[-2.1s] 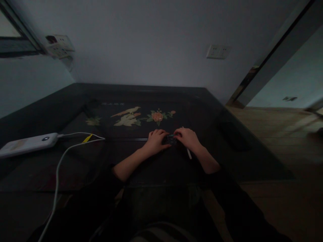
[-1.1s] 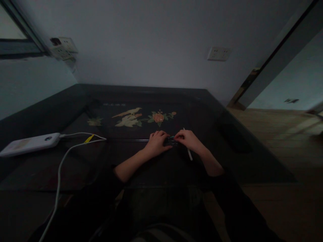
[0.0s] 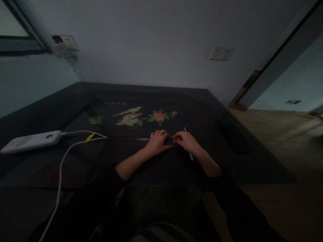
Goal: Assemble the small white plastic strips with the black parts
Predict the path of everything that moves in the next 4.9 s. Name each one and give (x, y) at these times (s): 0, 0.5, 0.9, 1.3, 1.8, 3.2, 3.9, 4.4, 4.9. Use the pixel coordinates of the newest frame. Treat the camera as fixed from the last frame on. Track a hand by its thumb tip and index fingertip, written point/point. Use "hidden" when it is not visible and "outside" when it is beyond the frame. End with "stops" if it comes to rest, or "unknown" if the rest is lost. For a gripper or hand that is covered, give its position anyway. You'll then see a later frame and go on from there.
black razor cartridge: (171, 138) (171, 138) (171, 138) (171, 138) (171, 138) (173, 137) (173, 131) stops
left hand: (172, 147)/(171, 137) (172, 147)/(171, 137) (171, 147)/(171, 137) (171, 147)/(171, 138) (172, 147)/(171, 138) (171, 141)/(171, 138) (171, 133)/(169, 130) stops
right hand: (175, 141)/(174, 141) (174, 141)/(173, 140) (174, 141)/(174, 141) (175, 141)/(174, 140) (175, 141)/(174, 141) (173, 139)/(174, 139) (177, 129)/(170, 133) (176, 130)/(169, 134) (176, 132)/(168, 132)

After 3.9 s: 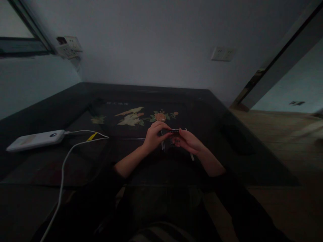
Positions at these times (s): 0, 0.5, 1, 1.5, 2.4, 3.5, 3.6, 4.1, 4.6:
razor handle with grey grip and black neck: (164, 142) (164, 142) (164, 142) (164, 142) (165, 140) (162, 128) (166, 129) (167, 130) (168, 131)
black razor cartridge: (174, 132) (175, 133) (174, 133) (174, 132) (173, 130) (179, 125) (177, 125) (176, 126) (177, 127)
left hand: (172, 133)/(170, 131) (172, 134)/(171, 131) (172, 134)/(171, 131) (161, 127)/(160, 129) (167, 139)/(161, 141) (168, 128)/(166, 132) (169, 130)/(167, 135) (170, 131)/(167, 136) (171, 133)/(167, 138)
right hand: (178, 129)/(171, 134) (178, 130)/(170, 134) (178, 133)/(169, 133) (176, 131)/(171, 130) (175, 131)/(171, 129) (177, 129)/(177, 123) stops

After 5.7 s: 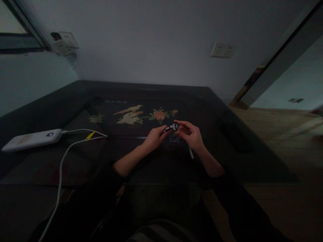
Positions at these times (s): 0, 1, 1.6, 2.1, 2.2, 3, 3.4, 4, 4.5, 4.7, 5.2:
razor handle with grey grip and black neck: (168, 130) (168, 131) (168, 130) (169, 130) (168, 130) (169, 130) (169, 130) (170, 130) (171, 130) (171, 129) (173, 135)
black razor cartridge: (176, 126) (175, 128) (176, 127) (176, 127) (177, 127) (176, 127) (179, 123) stops
left hand: (170, 132)/(167, 135) (170, 134)/(168, 136) (171, 132)/(169, 135) (171, 133)/(169, 136) (171, 133)/(169, 136) (172, 133)/(170, 136) (172, 133)/(170, 134) (173, 134)/(171, 137) (173, 134)/(171, 137) (173, 134)/(172, 138) (176, 136)/(178, 142)
right hand: (175, 132)/(174, 122) (174, 134)/(173, 123) (174, 132)/(174, 122) (174, 133)/(174, 123) (174, 132)/(174, 123) (175, 132)/(175, 123) (177, 128)/(178, 120) (179, 127)/(179, 121) (179, 127)/(180, 121) (179, 127)/(181, 121) (181, 126)/(182, 122)

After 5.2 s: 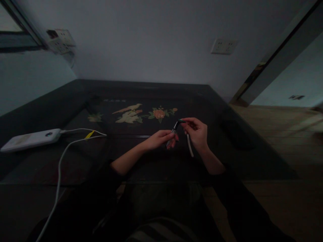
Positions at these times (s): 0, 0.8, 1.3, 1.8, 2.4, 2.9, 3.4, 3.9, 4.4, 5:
razor handle with grey grip and black neck: (172, 133) (173, 133) (173, 134) (172, 132) (172, 131) (196, 134) (196, 140) (196, 139) stops
black razor cartridge: (181, 121) (181, 121) (180, 121) (180, 119) (179, 117) (196, 119) (194, 129) (193, 129) stops
left hand: (176, 134)/(177, 140) (176, 134)/(177, 141) (175, 134)/(177, 140) (175, 132)/(176, 138) (174, 131)/(176, 138) (176, 134)/(175, 138) (178, 142)/(176, 145) stops
right hand: (181, 124)/(181, 120) (182, 123)/(181, 122) (180, 124)/(181, 121) (181, 122)/(182, 118) (174, 128)/(173, 127) (194, 129)/(196, 132) (195, 135)/(197, 138) (195, 135)/(198, 138) (195, 134)/(198, 137) (194, 133)/(198, 135)

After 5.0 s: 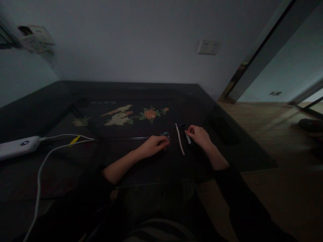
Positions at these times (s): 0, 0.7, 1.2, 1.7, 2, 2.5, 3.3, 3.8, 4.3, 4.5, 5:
razor handle with grey grip and black neck: (187, 136) (185, 130) hidden hidden hidden hidden hidden hidden hidden hidden hidden
black razor cartridge: hidden hidden hidden hidden hidden hidden (164, 134) (164, 134) (164, 130) (164, 127) (164, 125)
left hand: (169, 143)/(168, 147) (169, 145)/(169, 147) (166, 138)/(166, 140) (160, 132)/(161, 132) (160, 130)/(162, 129) (160, 133)/(162, 133) (161, 134)/(162, 134) (161, 134)/(162, 134) (160, 131)/(162, 131) (163, 130)/(164, 127) (163, 127)/(162, 125)
right hand: (185, 131)/(189, 133) (178, 135)/(182, 138) (178, 132)/(182, 135) (168, 126)/(169, 127) (166, 135)/(164, 131) (165, 135)/(165, 133) (166, 136)/(167, 133) (165, 134)/(166, 134) (166, 130)/(167, 132) (165, 126)/(166, 128) (164, 125)/(164, 128)

